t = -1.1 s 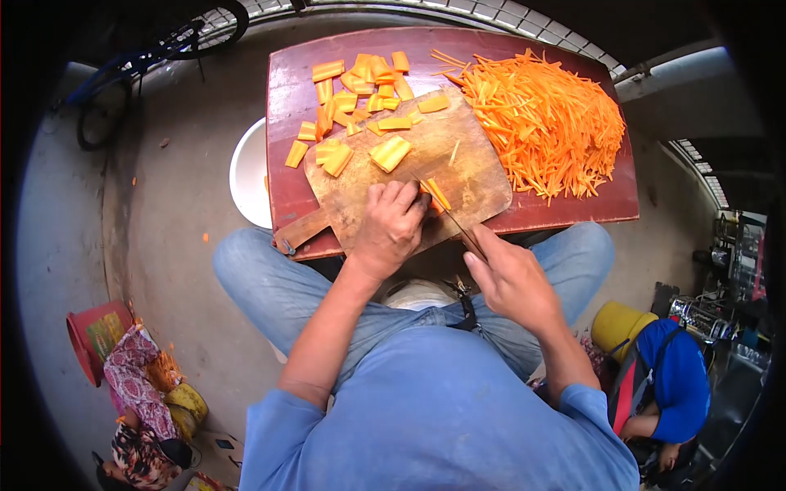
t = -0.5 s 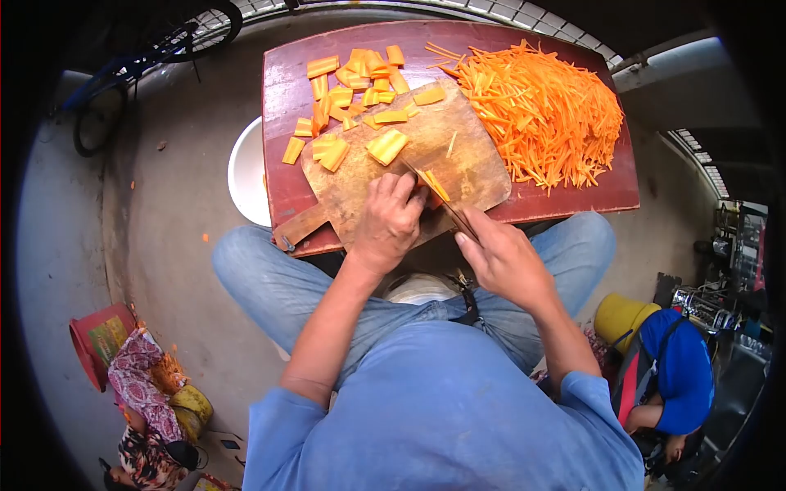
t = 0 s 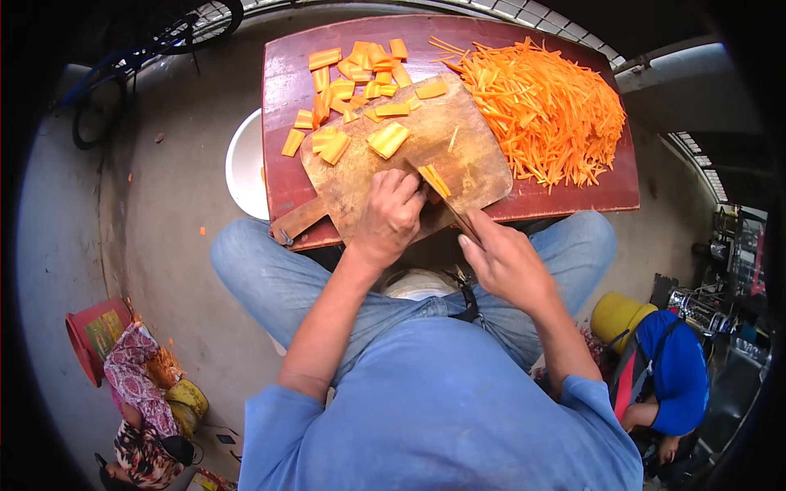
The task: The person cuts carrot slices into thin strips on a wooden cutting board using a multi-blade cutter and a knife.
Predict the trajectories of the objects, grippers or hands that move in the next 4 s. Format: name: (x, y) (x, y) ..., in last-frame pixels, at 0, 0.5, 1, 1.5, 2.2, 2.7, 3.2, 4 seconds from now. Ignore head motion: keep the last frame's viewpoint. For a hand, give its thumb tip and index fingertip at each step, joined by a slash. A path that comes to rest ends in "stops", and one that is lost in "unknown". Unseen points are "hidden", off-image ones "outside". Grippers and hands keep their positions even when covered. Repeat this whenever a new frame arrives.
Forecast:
kitchen knife: (447, 205) (450, 203) (442, 201) (451, 207) (442, 202) (457, 199) (458, 214) (473, 223)
left hand: (418, 206)/(424, 191) (419, 205)/(423, 190) (413, 211)/(419, 198) (413, 212)/(418, 200) (415, 210)/(416, 205) (418, 200)/(419, 197) (440, 197)/(431, 151) (448, 176)/(454, 138)
right hand: (460, 243)/(465, 217) (466, 240)/(471, 219) (459, 238)/(462, 214) (467, 244)/(466, 218) (460, 238)/(459, 215) (474, 232)/(473, 214) (477, 250)/(472, 224) (478, 255)/(483, 238)

